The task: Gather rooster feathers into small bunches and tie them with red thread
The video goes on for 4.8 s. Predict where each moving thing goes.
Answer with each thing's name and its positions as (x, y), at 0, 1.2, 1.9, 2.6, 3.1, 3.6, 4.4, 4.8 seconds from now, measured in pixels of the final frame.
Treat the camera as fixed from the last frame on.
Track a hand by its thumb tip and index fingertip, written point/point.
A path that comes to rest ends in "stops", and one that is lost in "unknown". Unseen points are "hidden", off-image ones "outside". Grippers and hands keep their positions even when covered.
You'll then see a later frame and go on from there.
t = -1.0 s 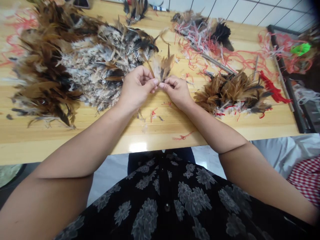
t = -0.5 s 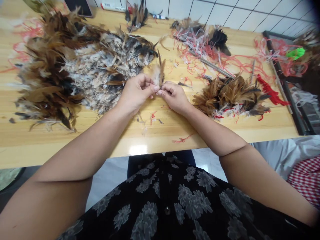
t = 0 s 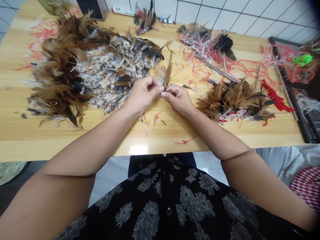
small bunch of brown feathers: (163, 75) (170, 73) (174, 72) (167, 74) (166, 76) (171, 71) stops
long brown feather: hidden hidden (154, 62) (150, 72) (153, 70) (161, 61) stops
small dark feather: hidden hidden hidden hidden hidden hidden (155, 77) (158, 93)
left hand: (163, 91)/(159, 89) (151, 74)/(131, 78) (163, 87)/(151, 85) (168, 87)/(153, 87) (162, 78)/(152, 81) (148, 79)/(138, 81) (147, 87)/(146, 86) (149, 94)/(150, 92)
right hand: (153, 92)/(165, 96) (154, 83)/(164, 94) (157, 81)/(163, 92) (152, 88)/(166, 96) (155, 89)/(162, 96) (159, 82)/(162, 91) (159, 79)/(163, 91) (158, 78)/(164, 91)

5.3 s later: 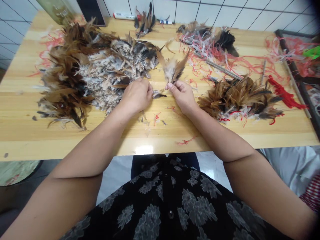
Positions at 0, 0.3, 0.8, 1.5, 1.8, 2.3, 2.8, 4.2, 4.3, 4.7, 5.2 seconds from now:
small bunch of brown feathers: (173, 70) (172, 70) (168, 71) (167, 74) (173, 71) (174, 70) (167, 74) (166, 76) (166, 76) (165, 76) (173, 71)
small dark feather: (159, 95) (159, 95) (159, 95) (159, 95) (159, 95) (159, 87) (157, 81) (154, 81) (155, 82) (155, 81) (163, 76)
left hand: (150, 96)/(148, 93) (156, 78)/(143, 78) (159, 86)/(153, 85) (165, 88)/(155, 87) (154, 87)/(150, 86) (153, 90)/(151, 89) (167, 85)/(151, 84) (166, 84)/(153, 88) (167, 85)/(154, 88) (171, 84)/(157, 89) (168, 88)/(161, 83)
right hand: (159, 78)/(165, 90) (158, 79)/(163, 91) (154, 82)/(164, 93) (150, 87)/(165, 95) (160, 79)/(164, 90) (161, 78)/(165, 90) (152, 85)/(168, 94) unknown

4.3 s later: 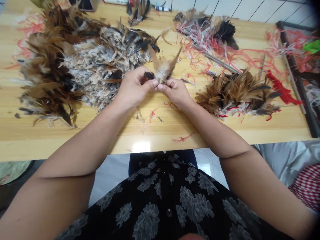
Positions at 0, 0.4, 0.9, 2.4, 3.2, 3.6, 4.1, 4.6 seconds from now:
small bunch of brown feathers: (162, 69) (162, 69) (170, 64) (163, 71) (169, 64) (161, 70) (155, 71) (145, 67)
small dark feather: (150, 75) (150, 75) (160, 69) hidden (159, 70) (153, 76) hidden hidden
left hand: (163, 79)/(150, 82) (167, 78)/(153, 84) (165, 83)/(157, 77) (155, 86)/(149, 89) (157, 79)/(152, 83) (167, 83)/(157, 88) (171, 83)/(159, 84) (159, 74)/(146, 80)
right hand: (145, 84)/(158, 90) (148, 85)/(161, 92) (155, 71)/(167, 85) (151, 84)/(163, 93) (153, 73)/(166, 87) (150, 88)/(162, 94) (156, 89)/(156, 95) (145, 87)/(154, 91)

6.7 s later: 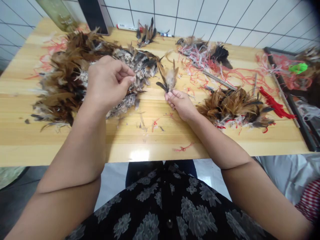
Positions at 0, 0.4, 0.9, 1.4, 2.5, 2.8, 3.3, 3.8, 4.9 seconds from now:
small bunch of brown feathers: (169, 78) (171, 78) (170, 79) (164, 82) (167, 80) (164, 82) (165, 83) (168, 81) (168, 80)
slender brown feather: hidden hidden hidden (151, 83) (158, 85) hidden hidden hidden hidden
left hand: (145, 75)/(133, 76) (133, 83)/(119, 87) (128, 91)/(125, 91) (170, 89)/(151, 88) (168, 90)/(157, 95) (163, 95)/(160, 98) (168, 96)/(158, 99) (136, 86)/(132, 91) (161, 93)/(154, 90)
right hand: (157, 86)/(166, 100) (160, 87)/(168, 98) (158, 85)/(167, 99) (151, 89)/(160, 101) (152, 89)/(164, 100) (149, 93)/(162, 103) (152, 99)/(161, 105) (153, 88)/(163, 100) (153, 87)/(163, 99)

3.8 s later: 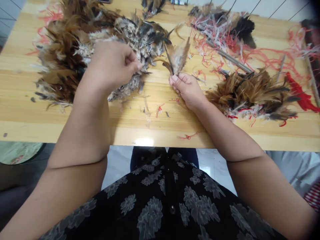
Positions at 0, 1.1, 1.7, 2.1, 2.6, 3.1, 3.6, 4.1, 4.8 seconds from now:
small bunch of brown feathers: (177, 61) (177, 60) (177, 60) (175, 61) (175, 61) (173, 65) (178, 61) (184, 58) (186, 55)
left hand: (141, 66)/(136, 71) (168, 76)/(161, 71) (168, 77)/(160, 74) (170, 81)/(163, 74) (172, 78)/(162, 78) (176, 75)/(161, 76) (147, 71)/(145, 70) (143, 61)/(143, 64) (144, 43)/(145, 42)
right hand: (160, 68)/(170, 84) (160, 68)/(169, 84) (160, 67)/(169, 84) (156, 70)/(167, 84) (158, 75)/(170, 85) (152, 74)/(165, 88) (160, 72)/(169, 85) (169, 69)/(174, 80) (174, 66)/(178, 76)

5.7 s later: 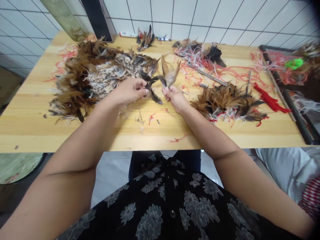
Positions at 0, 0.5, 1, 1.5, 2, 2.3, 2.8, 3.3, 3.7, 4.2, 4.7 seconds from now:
small bunch of brown feathers: (169, 75) (174, 75) (169, 80) (168, 81) (167, 81) (165, 82) (173, 74) (162, 77) (162, 78) (163, 76) (158, 75)
black feather: (154, 95) (160, 100) (159, 93) (160, 89) (160, 90) (160, 89) (168, 73) (156, 74) (156, 69) (157, 65) (150, 67)
left hand: (148, 95)/(146, 91) (155, 100)/(157, 99) (152, 90)/(156, 95) (155, 91)/(160, 94) (148, 86)/(159, 90) (149, 87)/(156, 85) (154, 77)/(155, 77) (162, 89)/(155, 92) (162, 92)/(155, 90) (161, 93)/(157, 89) (168, 90)/(153, 87)
right hand: (160, 86)/(166, 93) (160, 83)/(167, 93) (163, 90)/(164, 95) (164, 91)/(163, 96) (164, 92)/(162, 96) (164, 96)/(160, 99) (166, 88)/(168, 93) (159, 90)/(158, 94) (157, 90)/(160, 98) (159, 94)/(159, 99) (151, 91)/(158, 97)

